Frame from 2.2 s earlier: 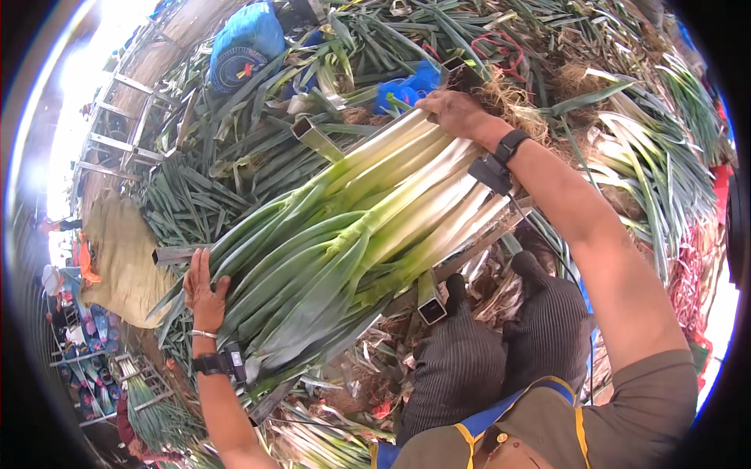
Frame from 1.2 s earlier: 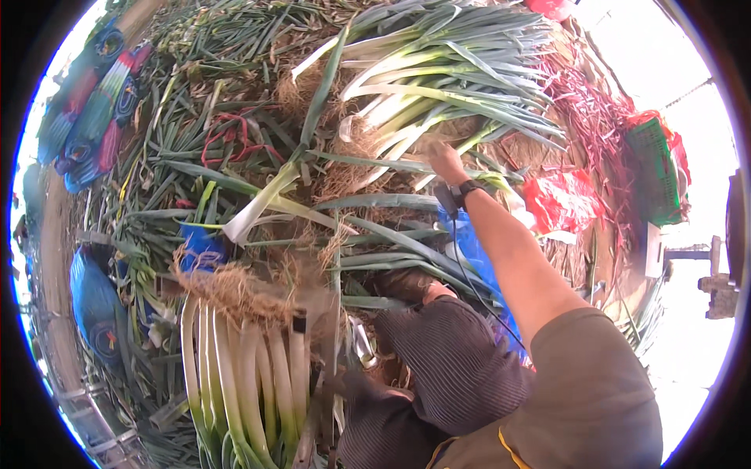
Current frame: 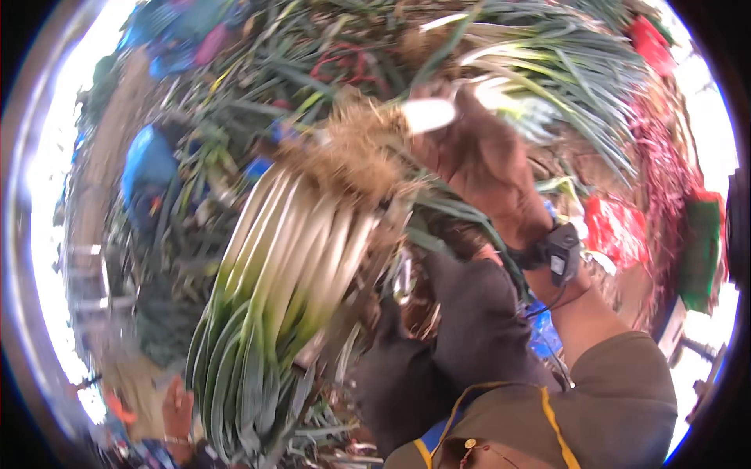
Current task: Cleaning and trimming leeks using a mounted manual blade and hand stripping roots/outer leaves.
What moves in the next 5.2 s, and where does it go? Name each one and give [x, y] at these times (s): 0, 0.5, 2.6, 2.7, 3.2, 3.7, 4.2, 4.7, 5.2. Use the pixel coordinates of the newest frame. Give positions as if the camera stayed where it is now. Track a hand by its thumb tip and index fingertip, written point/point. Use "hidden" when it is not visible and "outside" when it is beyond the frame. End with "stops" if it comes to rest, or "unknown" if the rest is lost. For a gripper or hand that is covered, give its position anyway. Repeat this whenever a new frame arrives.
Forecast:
long leek with roots: [493, 106] [168, 313] [308, 310] [309, 307] [300, 319] [285, 340] stops
left hand: [187, 396]/[178, 380] [192, 449]/[169, 437] [321, 342]/[308, 320] [324, 337]/[309, 317] [315, 352]/[294, 340] [312, 359]/[292, 350] [312, 360]/[294, 352] [314, 357]/[292, 352] [308, 359]/[289, 347]
right hand: [472, 84]/[439, 89] [295, 333]/[265, 315] [365, 241]/[346, 237] [363, 239]/[349, 236] [331, 291]/[324, 285] [305, 322]/[304, 315] [312, 323]/[300, 319] [303, 326]/[294, 322] [304, 327]/[295, 321]

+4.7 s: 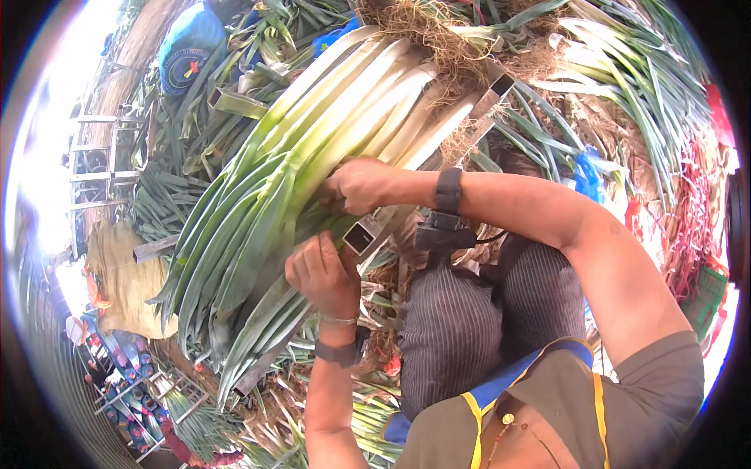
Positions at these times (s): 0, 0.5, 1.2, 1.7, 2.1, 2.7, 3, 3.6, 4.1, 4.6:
long leek with roots: [326, 213] [324, 212] [321, 215] [351, 194] [359, 186] [361, 185] [360, 184] [357, 182] [353, 181] [362, 173]
long green leek leaf: hidden hidden [316, 203] [330, 188] [361, 104] [515, 93] [524, 85] stops
left hand: [349, 245]/[325, 232] [340, 246]/[323, 224] [322, 231]/[314, 221] [339, 234]/[329, 216] [333, 249]/[328, 215] [332, 213]/[332, 207] [330, 214]/[328, 207] [338, 212]/[325, 213] [331, 215]/[336, 211] [362, 187]/[359, 191]
right hand: [343, 207]/[330, 202] [343, 209]/[332, 200] [337, 202]/[326, 191] [350, 163]/[353, 158] [446, 50]/[440, 50] [561, 100]/[553, 77] [427, 170]/[403, 155] [424, 177]/[404, 161] [423, 175]/[399, 158] [411, 170]/[400, 149]

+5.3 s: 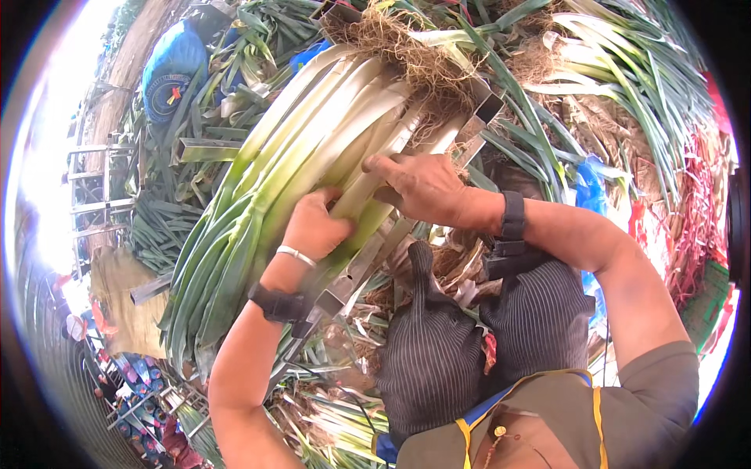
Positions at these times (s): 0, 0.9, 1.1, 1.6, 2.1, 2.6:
long leek with roots: [350, 203] [346, 206] [346, 207] [335, 214] [342, 206] [349, 200]
pale green strip of leek skin: hidden hidden hidden [337, 230] [348, 234] [440, 135]
left hand: [349, 221]/[339, 195] [342, 225]/[348, 193] [343, 226]/[346, 193] [334, 223]/[344, 169] [323, 225]/[346, 169] [348, 214]/[353, 180]
right hand: [380, 193]/[368, 171] [382, 214]/[376, 205] [397, 212]/[378, 203] [364, 217]/[346, 215] [388, 214]/[379, 208] [450, 162]/[455, 147]

